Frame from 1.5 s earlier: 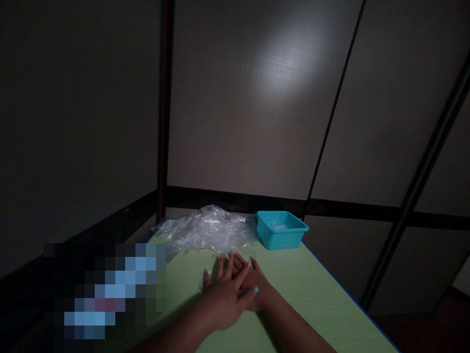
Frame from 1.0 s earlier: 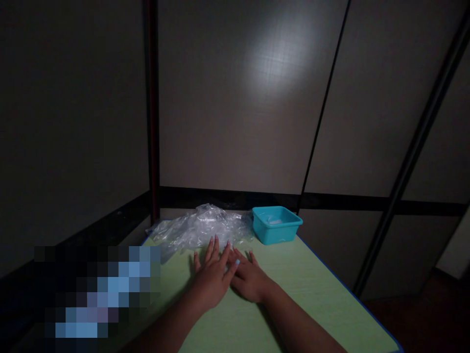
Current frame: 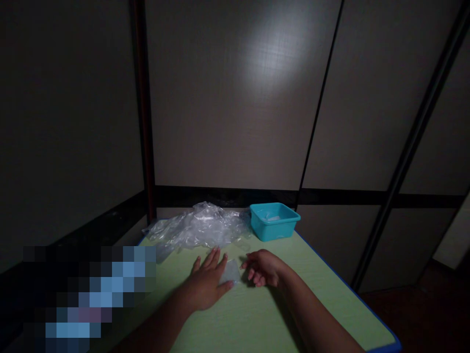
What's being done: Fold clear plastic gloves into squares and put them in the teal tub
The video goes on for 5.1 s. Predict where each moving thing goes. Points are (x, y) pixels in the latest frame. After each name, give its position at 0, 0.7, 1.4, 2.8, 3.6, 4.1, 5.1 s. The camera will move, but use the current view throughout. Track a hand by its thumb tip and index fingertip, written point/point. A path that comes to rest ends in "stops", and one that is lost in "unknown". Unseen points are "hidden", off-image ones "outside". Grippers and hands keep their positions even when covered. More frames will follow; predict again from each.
folded clear plastic glove: (230, 272) (230, 272) (229, 271) (232, 273) (234, 274) (233, 273) (231, 263)
right hand: (249, 255)/(242, 267) (243, 258)/(239, 268) (238, 277)/(229, 257) (260, 234)/(251, 238) (255, 238)/(246, 242) (245, 245)/(238, 252) (249, 242)/(240, 248)

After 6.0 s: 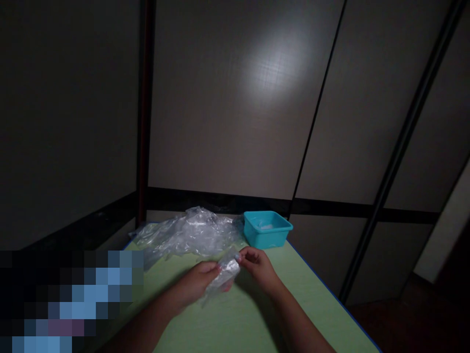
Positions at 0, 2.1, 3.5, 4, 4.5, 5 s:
left hand: (225, 265)/(229, 279) (227, 303)/(234, 298) (224, 305)/(233, 295) (223, 290)/(232, 282) (223, 305)/(230, 291) (221, 293)/(223, 279)
right hand: (238, 258)/(239, 262) (236, 267)/(244, 268) (227, 273)/(220, 262) (231, 275)/(221, 260) (232, 276)/(225, 258) (237, 285)/(226, 259)

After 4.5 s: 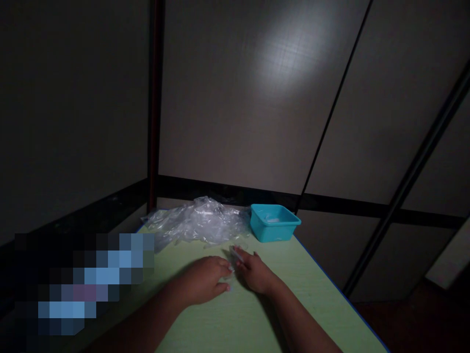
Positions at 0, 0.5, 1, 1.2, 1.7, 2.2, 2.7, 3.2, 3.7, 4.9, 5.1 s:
folded clear plastic glove: (232, 265) (232, 266) (231, 265) (231, 266) (231, 266) (230, 267) (229, 270) (228, 271) (230, 272) (235, 276) (235, 277)
left hand: (229, 290)/(236, 278) (227, 278)/(229, 266) (221, 269)/(217, 244) (220, 263)/(216, 243) (220, 264)/(216, 241) unknown
right hand: (238, 264)/(231, 247) (242, 273)/(232, 248) (245, 276)/(231, 248) (246, 276)/(231, 248) (237, 276)/(232, 247) (242, 268)/(234, 263) (237, 274)/(234, 278) (238, 278)/(231, 277) (235, 262)/(233, 257) (237, 266)/(237, 263) (237, 269)/(237, 266)

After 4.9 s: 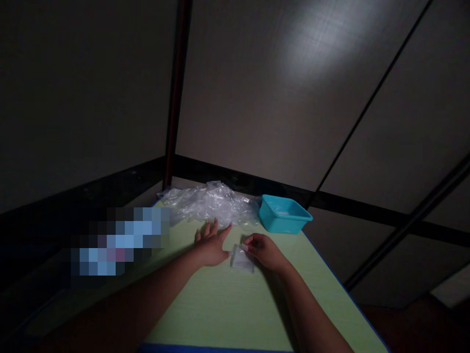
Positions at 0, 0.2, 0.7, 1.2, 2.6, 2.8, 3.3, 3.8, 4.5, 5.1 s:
left hand: (230, 256)/(230, 224) (230, 256)/(230, 225) (231, 256)/(230, 226) (230, 252)/(230, 226) (237, 267)/(233, 228) (237, 267)/(233, 228) (242, 258)/(241, 259) (239, 280)/(238, 261) (240, 287)/(240, 258) (243, 272)/(239, 255)
right hand: (246, 250)/(245, 247) (245, 253)/(246, 250) (243, 257)/(242, 252) (244, 254)/(244, 253) (241, 254)/(241, 253) (238, 250)/(244, 248) (241, 248)/(243, 235) (245, 263)/(244, 238) (244, 277)/(243, 237) (246, 255)/(249, 232)

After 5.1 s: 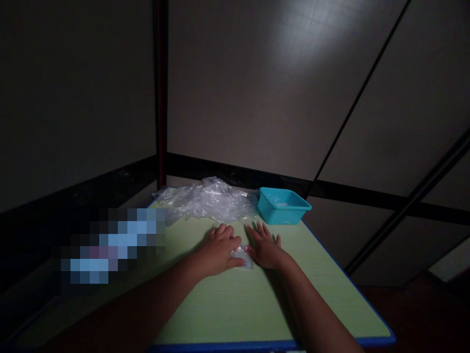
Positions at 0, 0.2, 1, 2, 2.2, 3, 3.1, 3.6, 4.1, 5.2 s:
folded clear plastic glove: (242, 257) (242, 256) (236, 251) (236, 251) (234, 251) (239, 253) (240, 252) hidden hidden hidden
left hand: (243, 266)/(238, 249) (243, 268)/(240, 248) (237, 262)/(233, 243) (239, 260)/(238, 234) (238, 258)/(236, 231) (240, 251)/(239, 225) (243, 256)/(249, 232) (251, 280)/(254, 258) (252, 284)/(256, 255) unknown
right hand: (245, 249)/(247, 226) (245, 244)/(248, 223) (244, 240)/(245, 224) (245, 239)/(244, 223) (238, 245)/(234, 227) (260, 219)/(254, 212) (266, 215)/(259, 210) (237, 241)/(229, 227) (246, 231)/(236, 224) (261, 224)/(254, 232)

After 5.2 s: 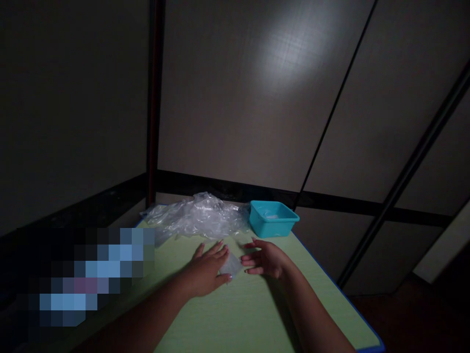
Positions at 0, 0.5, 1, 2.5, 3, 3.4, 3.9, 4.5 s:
folded clear plastic glove: hidden (231, 266) (228, 266) (261, 227) (261, 226) (237, 250) (235, 280) (249, 223)
teal plastic tub: (273, 219) (273, 219) (273, 219) (277, 217) (281, 221) (257, 222) (240, 227) (239, 233)
right hand: (253, 239)/(246, 247) (237, 262)/(239, 267) (235, 266)/(240, 268) (268, 227)/(268, 230) (268, 228)/(267, 231) (248, 248)/(246, 250) (250, 274)/(245, 276) (254, 214)/(256, 216)

